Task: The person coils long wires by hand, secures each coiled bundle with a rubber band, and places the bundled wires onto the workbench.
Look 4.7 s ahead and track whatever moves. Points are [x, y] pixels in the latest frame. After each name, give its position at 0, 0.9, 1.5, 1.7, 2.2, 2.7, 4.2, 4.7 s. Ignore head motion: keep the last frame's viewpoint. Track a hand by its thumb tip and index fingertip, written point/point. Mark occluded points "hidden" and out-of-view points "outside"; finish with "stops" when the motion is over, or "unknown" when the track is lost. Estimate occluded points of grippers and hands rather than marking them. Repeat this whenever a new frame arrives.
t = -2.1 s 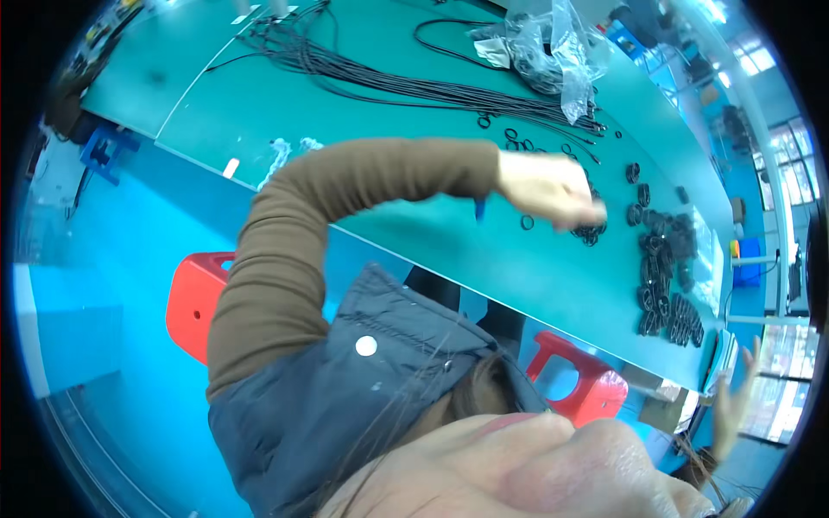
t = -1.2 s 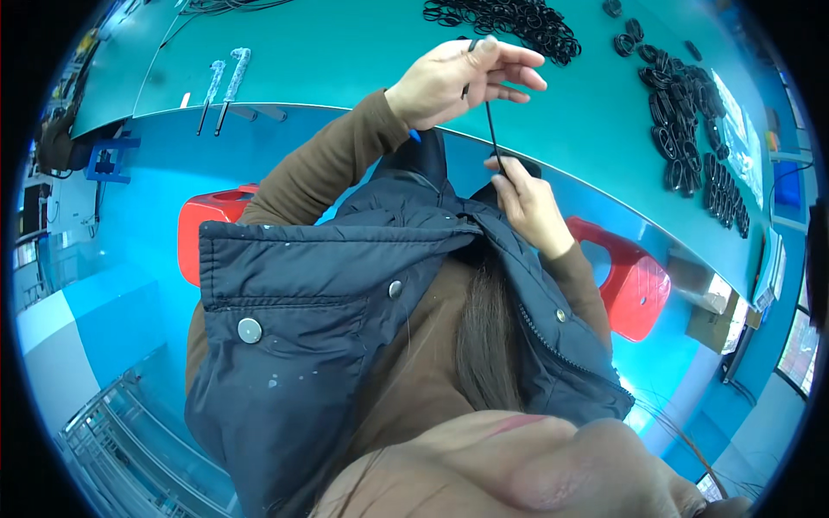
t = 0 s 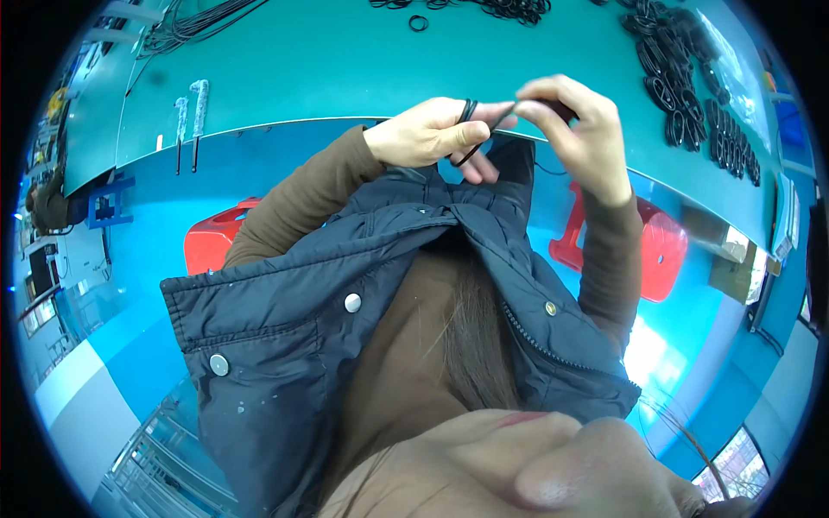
long black wire: [477, 129] [473, 114] [461, 91] [446, 69] [469, 129] [458, 114] [471, 104] [483, 132]
left hand: [491, 126]/[513, 115] [495, 124]/[513, 94] [466, 52]/[510, 57] [448, 33]/[474, 25] [487, 125]/[514, 110] [475, 98]/[514, 88] [486, 73]/[526, 97] [507, 131]/[530, 125]
right hand: [523, 106]/[526, 97] [514, 140]/[518, 138] [500, 169]/[491, 149] [496, 205]/[493, 183] [527, 77]/[530, 72] [518, 110]/[514, 106] [512, 137]/[543, 82] [532, 94]/[519, 83]

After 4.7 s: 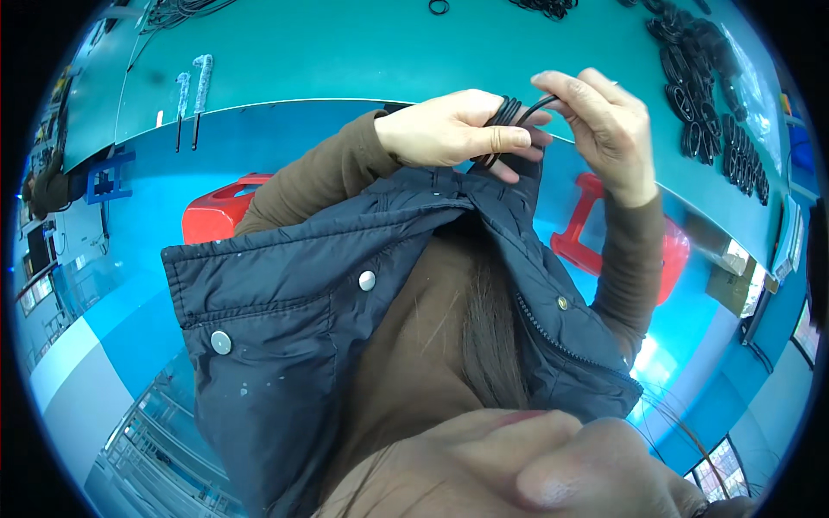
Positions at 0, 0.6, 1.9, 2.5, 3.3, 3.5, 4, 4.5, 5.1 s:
long black wire: [503, 126] [505, 110] [480, 64] [495, 98] [522, 96] [522, 96] [523, 89] [520, 100] [507, 106]
left hand: [530, 127]/[552, 122] [526, 115]/[568, 108] [495, 35]/[530, 25] [514, 107]/[540, 101] [509, 124]/[525, 139] [515, 128]/[521, 129] [511, 119]/[531, 76] [514, 135]/[519, 140] [515, 128]/[507, 149]
right hand: [558, 91]/[546, 78] [515, 110]/[505, 93] [513, 176]/[513, 159] [552, 87]/[545, 60] [494, 100]/[485, 76] [496, 97]/[494, 87] [489, 98]/[505, 62] [490, 101]/[482, 60] [524, 104]/[506, 59]

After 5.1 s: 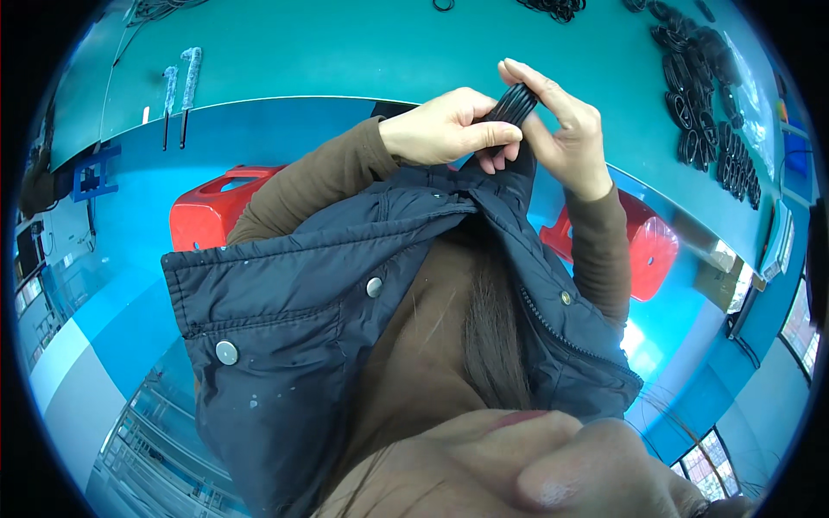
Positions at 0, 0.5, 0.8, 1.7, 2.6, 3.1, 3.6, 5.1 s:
long black wire: [510, 111] [506, 103] [495, 108] [393, 14] outside [458, 3] [488, 19] [514, 45]
black rubber band: [443, 4] hidden hidden [454, 2] [458, 3] [493, 0] [490, 34] [512, 47]
left hand: [518, 135]/[507, 154] [521, 121]/[516, 140] [499, 90]/[522, 104] [408, 27]/[420, 38] [453, 5]/[455, 1] [473, 22]/[470, 27] [498, 50]/[506, 53] [510, 70]/[519, 87]
right hand: [527, 109]/[512, 64] [531, 83]/[503, 47] [496, 52]/[478, 35] [468, 11]/[465, 3] [461, 12]/[462, 15] [502, 19]/outside [490, 47]/[478, 24] [507, 23]/[487, 17]

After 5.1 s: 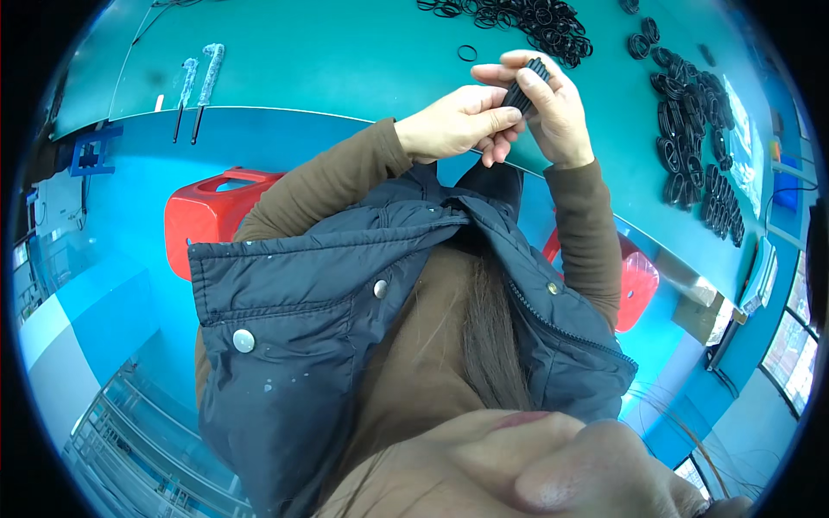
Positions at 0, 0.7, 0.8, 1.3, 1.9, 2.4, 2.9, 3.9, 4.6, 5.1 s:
long black wire: [523, 89] [520, 80] [524, 87] [526, 101] [530, 110] [529, 129] [540, 119] [543, 143] [608, 145] [725, 246]
black rubber band: [522, 93] [518, 85] [520, 93] [522, 107] [528, 115] [528, 132] [537, 121] [541, 146] [607, 146] hidden
left hand: [516, 113]/[522, 128] [515, 111]/[520, 125] [518, 114]/[520, 128] [516, 128]/[516, 143] [522, 134]/[527, 149] [517, 147]/[519, 170] [525, 137]/[531, 146] [532, 146]/[532, 148] [559, 153]/[566, 131] [492, 75]/[494, 70]
right hand: [520, 70]/[502, 60] [518, 93]/[485, 82] [554, 72]/[522, 51] [540, 109]/[532, 54] [535, 87]/[535, 64] [527, 112]/[533, 81] [562, 114]/[560, 86] [549, 120]/[558, 102] [612, 150]/[609, 127] [719, 239]/[727, 252]

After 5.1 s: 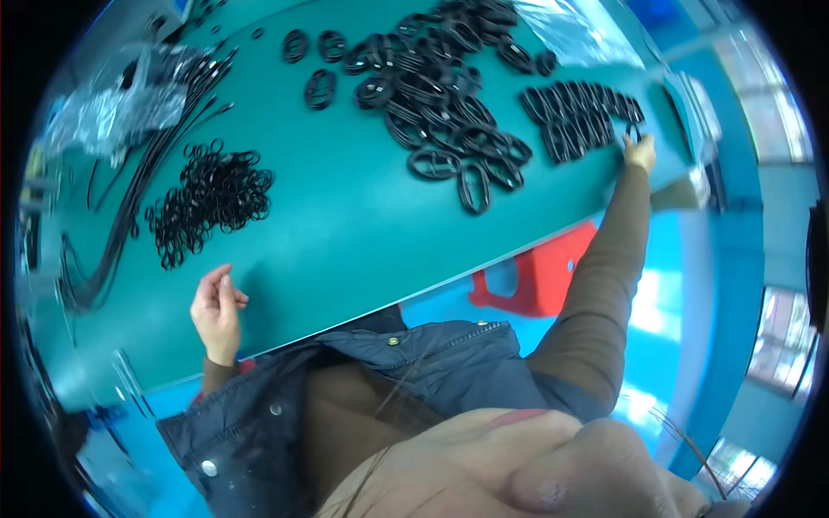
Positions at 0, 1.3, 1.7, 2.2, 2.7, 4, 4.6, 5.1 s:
long black wire: hidden [118, 275] [55, 213] [67, 217] [71, 216] hidden [240, 375] [247, 366]
left hand: [225, 279]/[228, 267] [114, 291]/[112, 287] [56, 253]/[52, 251] [58, 239]/[50, 228] [69, 247]/[60, 236] [111, 399]/[138, 384] [225, 420]/[270, 434] [241, 359]/[264, 331]
right hand: [622, 134]/[641, 137] [115, 265]/[113, 248] [62, 196]/[63, 189] [72, 198]/[69, 190] [87, 208]/[87, 198] unknown

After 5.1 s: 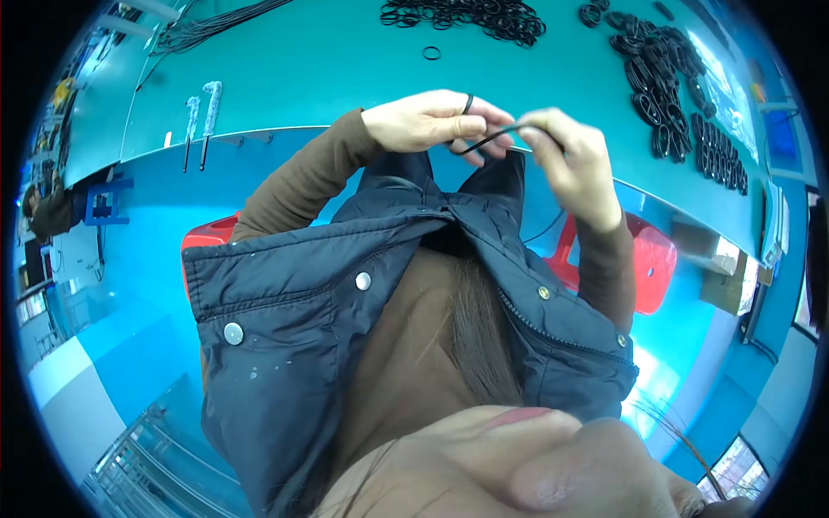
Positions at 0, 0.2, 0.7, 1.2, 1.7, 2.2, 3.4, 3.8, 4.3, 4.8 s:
long black wire: [474, 135] [475, 138] [464, 93] [479, 152] [476, 107] [461, 86] [464, 86] [485, 118] [478, 129] [452, 96]
left hand: [485, 120]/[510, 120] [497, 131]/[524, 150] [482, 92]/[502, 77] [500, 123]/[535, 154] [492, 112]/[512, 95] [472, 56]/[507, 52] [477, 74]/[497, 59] [496, 133]/[518, 120] [494, 137]/[509, 145] [470, 81]/[494, 81]
right hand: [522, 138]/[518, 132] [506, 109]/[499, 105] [503, 187]/[505, 178] [512, 138]/[497, 144] [515, 156]/[522, 152] [514, 180]/[506, 171] [501, 181]/[506, 168] [516, 109]/[512, 94] [509, 107]/[484, 99] [518, 117]/[535, 122]

